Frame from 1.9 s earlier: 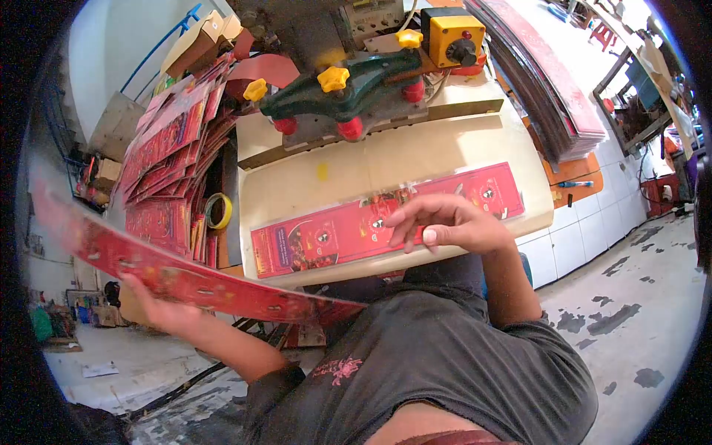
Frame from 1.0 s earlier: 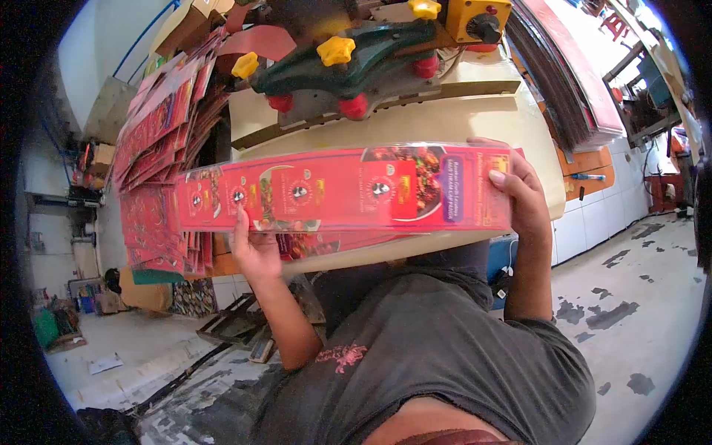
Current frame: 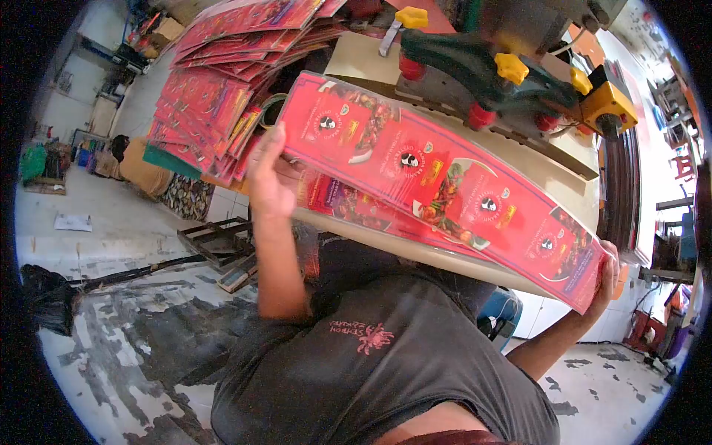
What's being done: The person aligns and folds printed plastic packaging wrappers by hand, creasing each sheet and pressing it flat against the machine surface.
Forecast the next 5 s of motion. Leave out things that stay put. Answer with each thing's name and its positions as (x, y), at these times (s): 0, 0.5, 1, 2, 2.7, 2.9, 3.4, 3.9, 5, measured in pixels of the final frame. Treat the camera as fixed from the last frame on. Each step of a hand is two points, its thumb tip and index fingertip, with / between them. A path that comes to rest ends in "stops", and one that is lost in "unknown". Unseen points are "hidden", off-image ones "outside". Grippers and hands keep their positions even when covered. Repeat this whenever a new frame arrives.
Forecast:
long red printed plastic wrapper: (465, 195) (478, 219) (476, 212) (473, 202) (476, 158) (473, 163) (490, 169) (480, 191) (491, 161)
left hand: (273, 130)/(285, 120) (301, 118)/(321, 113) (295, 114)/(316, 111) (292, 109)/(308, 110) (306, 116)/(310, 111) (318, 121)/(319, 113) (466, 163)/(466, 153) (451, 200)/(449, 192) (462, 148)/(462, 145)
right hand: (612, 256)/(602, 243) (626, 252)/(616, 235) (629, 241)/(617, 218) (624, 231)/(613, 217) (598, 217)/(601, 211) (593, 221)/(596, 216) (526, 185)/(531, 179) (511, 217)/(515, 214) (526, 169)/(533, 171)

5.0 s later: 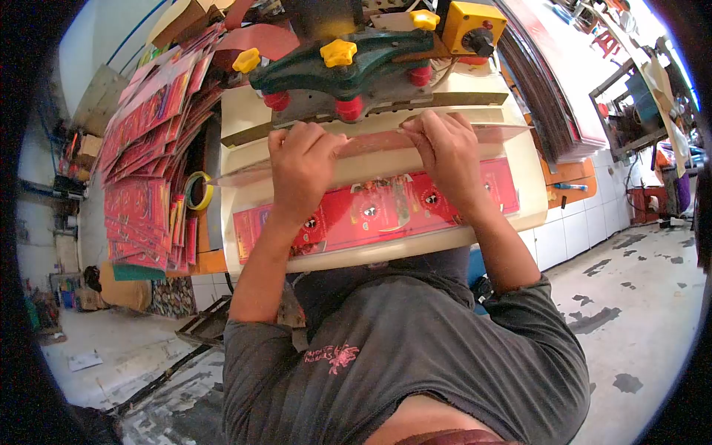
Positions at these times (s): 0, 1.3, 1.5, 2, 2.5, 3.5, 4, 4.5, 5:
long red printed plastic wrapper: (373, 142) (320, 151) (313, 188) (351, 197) (357, 188) (361, 182) (370, 171) (375, 174) (364, 167)
left hand: (340, 146)/(338, 144) (192, 194)/(193, 190) (163, 199)/(168, 189) (186, 185)/(199, 178) (184, 176)/(198, 169) (199, 176)/(211, 172) (204, 180)/(203, 174) (233, 195)/(230, 190) (225, 182)/(213, 172)
right hand: (411, 131)/(419, 128) (495, 127)/(489, 123) (520, 126)/(510, 119) (558, 144)/(540, 131) (553, 144)/(537, 132) (537, 134)/(525, 127) (547, 132)/(539, 128) (553, 140)/(543, 141) (520, 149)/(519, 143)

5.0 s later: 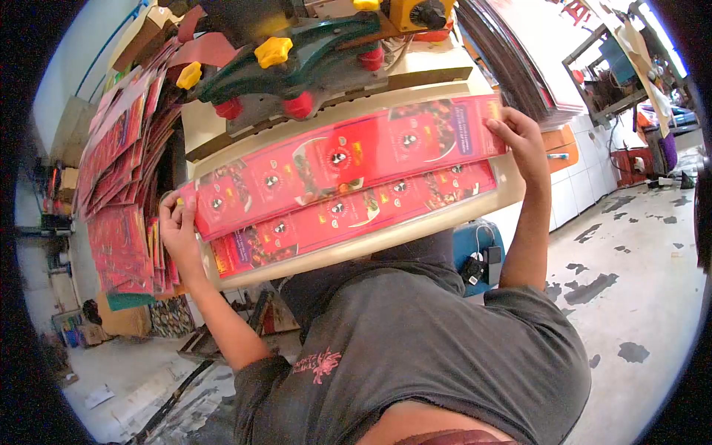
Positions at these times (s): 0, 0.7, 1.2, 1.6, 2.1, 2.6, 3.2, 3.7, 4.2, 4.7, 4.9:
long red printed plastic wrapper: (323, 165) (313, 140) stops
left hand: (191, 200)/(179, 191) (205, 176)/(206, 167) (205, 176)/(205, 165) (203, 179)/(200, 171) (203, 181)/(204, 172) (201, 176)/(201, 167) stops
right hand: (490, 123)/(488, 117) (458, 98)/(459, 93) (458, 97)/(460, 95) (454, 98)/(458, 92) (452, 98)/(456, 96) (453, 97)/(455, 93) (453, 98)/(453, 91) (460, 98)/(463, 94) stops

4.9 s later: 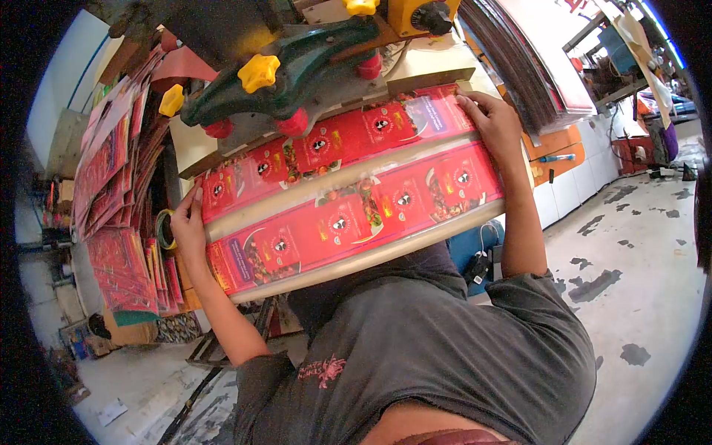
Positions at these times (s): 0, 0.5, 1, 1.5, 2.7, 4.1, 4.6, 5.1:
left hand: (199, 192)/(196, 184) (199, 191)/(196, 183) (199, 192)/(196, 183) (199, 192)/(196, 184) (199, 193)/(196, 182) (201, 192)/(183, 181) (204, 209)/(192, 213) (208, 226)/(201, 216)
right hand: (463, 99)/(465, 95) (464, 99)/(466, 95) (462, 99)/(466, 97) (461, 100)/(483, 77) (462, 99)/(475, 75) (464, 97)/(474, 73) (478, 121)/(485, 109) (448, 160)/(447, 150)

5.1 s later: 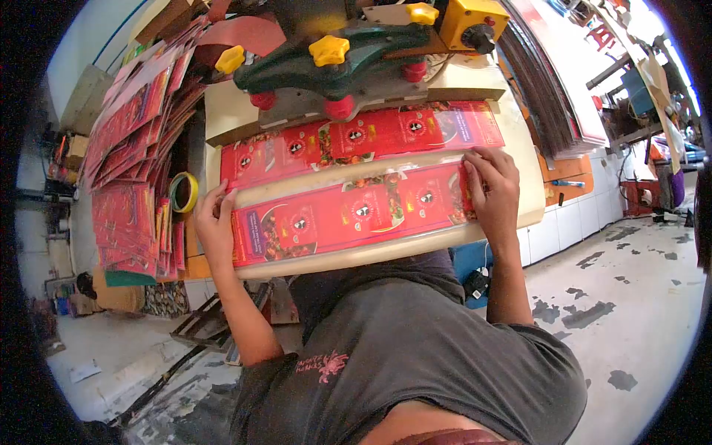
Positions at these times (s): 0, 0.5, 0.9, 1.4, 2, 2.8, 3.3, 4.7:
left hand: (229, 194)/(223, 183) (228, 200)/(222, 193) (231, 198)/(228, 193) (231, 200)/(228, 194) (233, 199)/(228, 195) (234, 199)/(230, 196) (234, 201)/(229, 199) (246, 176)/(234, 161)

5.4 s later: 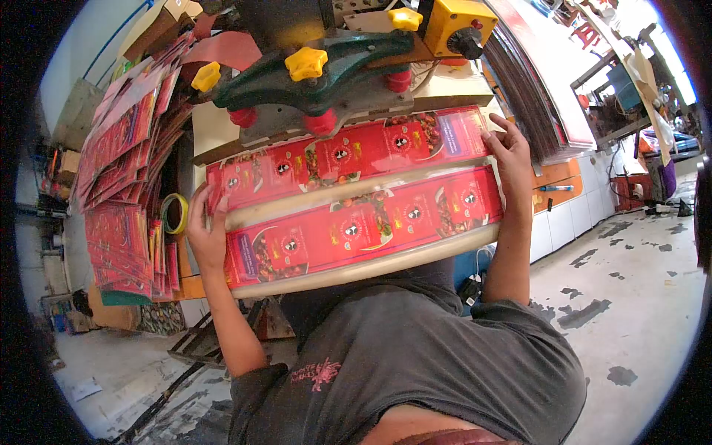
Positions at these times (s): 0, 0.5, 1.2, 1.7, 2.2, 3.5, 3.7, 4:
long red printed plastic wrapper: (326, 159) (325, 158) (335, 171) stops
left hand: (223, 200)/(211, 187) (217, 203)/(207, 189) (208, 202)/(206, 195) stops
right hand: (486, 133)/(491, 119) (493, 132)/(495, 118) (510, 130)/(516, 121) (453, 52)/(480, 55) (465, 37)/(473, 67) (480, 36)/(464, 82) (471, 39)/(480, 68) (468, 42)/(479, 68)

